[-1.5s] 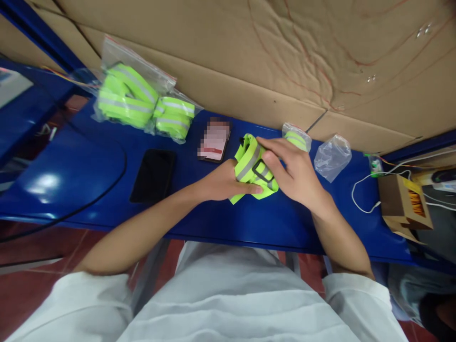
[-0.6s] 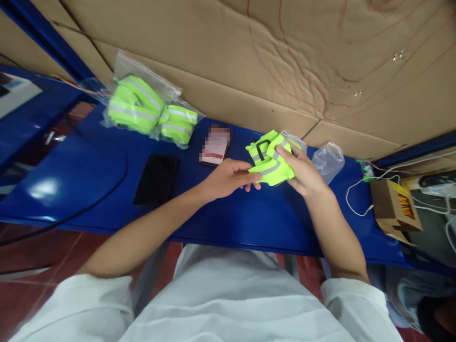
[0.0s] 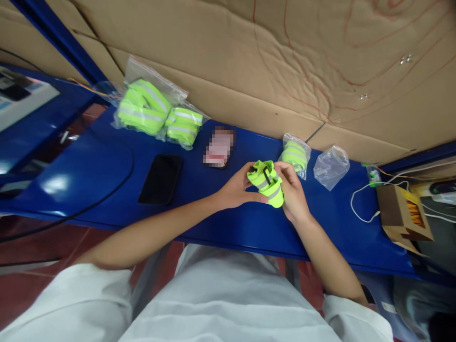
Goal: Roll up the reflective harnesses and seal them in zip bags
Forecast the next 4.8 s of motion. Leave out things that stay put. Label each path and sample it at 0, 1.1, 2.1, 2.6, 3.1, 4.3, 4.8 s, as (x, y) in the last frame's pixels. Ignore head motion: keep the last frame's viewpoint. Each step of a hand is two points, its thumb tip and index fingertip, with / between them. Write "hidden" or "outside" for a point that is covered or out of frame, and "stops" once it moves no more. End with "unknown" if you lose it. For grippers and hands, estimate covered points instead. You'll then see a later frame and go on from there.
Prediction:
neon yellow reflective harness: (266, 182) (334, 164) (318, 212) (284, 196) (280, 211) (279, 227) (298, 191)
clear plastic zip bag: (331, 167) hidden (281, 187) (262, 170) (259, 181) (242, 211) (257, 200)
left hand: (269, 203)/(264, 170) (278, 198)/(278, 194) (259, 188)/(256, 171) (247, 162)/(246, 161) (246, 178)/(243, 158) (255, 199)/(252, 186) (257, 186)/(258, 178)
right hand: (274, 170)/(272, 166) (335, 166)/(327, 161) (330, 212)/(313, 192) (293, 193)/(282, 181) (289, 212)/(275, 199) (285, 231)/(268, 216) (308, 187)/(296, 180)

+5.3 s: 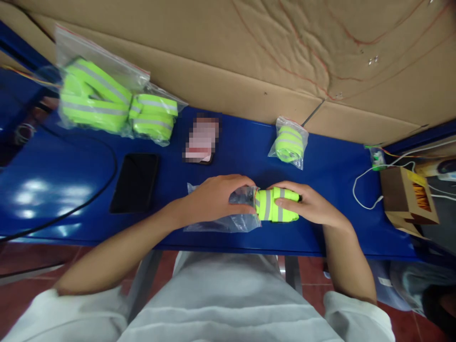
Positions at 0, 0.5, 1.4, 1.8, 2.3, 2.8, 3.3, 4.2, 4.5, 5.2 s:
neon yellow reflective harness: (276, 204) (266, 200) (255, 198) (250, 205) (237, 217) (240, 213) (244, 204) (247, 208) (247, 209) (248, 214)
clear plastic zip bag: (224, 211) (224, 214) (233, 209) (234, 217) (240, 210) (242, 206) (246, 197) (248, 200) (248, 201) (248, 207)
left hand: (258, 213)/(256, 189) (262, 201)/(254, 191) (262, 185)/(262, 176) (262, 194)/(261, 172) (259, 185)/(258, 168) (256, 180)/(261, 182) (245, 167)/(254, 170) (249, 173)/(258, 173) (248, 174)/(257, 174) (252, 177)/(261, 181)
right hand: (276, 202)/(268, 192) (266, 201)/(267, 189) (276, 194)/(274, 164) (257, 204)/(267, 172) (255, 221)/(256, 187) (278, 197)/(280, 179) (281, 185)/(285, 187) (277, 184)/(281, 189) (275, 186)/(279, 191) (271, 189)/(273, 192)

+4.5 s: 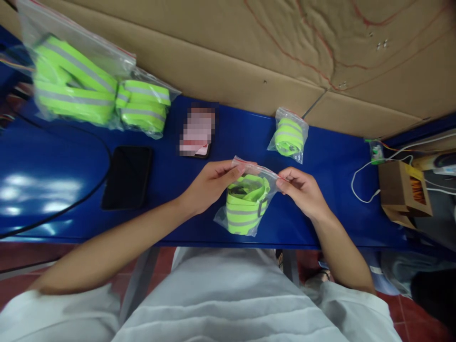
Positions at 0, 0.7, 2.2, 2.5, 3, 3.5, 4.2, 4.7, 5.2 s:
neon yellow reflective harness: (247, 203) (247, 209) (245, 218) (243, 221) (244, 223) (244, 224) (249, 205) (251, 172) (141, 85)
clear plastic zip bag: (247, 196) (247, 202) (244, 213) (242, 216) (244, 218) (244, 219) (250, 199) (256, 163) (141, 69)
left hand: (247, 167)/(257, 168) (252, 171)/(260, 175) (260, 183)/(257, 184) (257, 185)/(256, 187) (256, 184)/(259, 187) (257, 186)/(256, 189) (247, 162)/(252, 169) (253, 183)/(249, 158) (157, 101)/(122, 50)
right hand: (275, 180)/(278, 185) (271, 183)/(273, 186) (263, 190)/(264, 191) (259, 192)/(260, 191) (259, 192)/(261, 190) (262, 194)/(262, 192) (276, 180)/(274, 180) (310, 160)/(289, 159) (269, 182)/(264, 176)

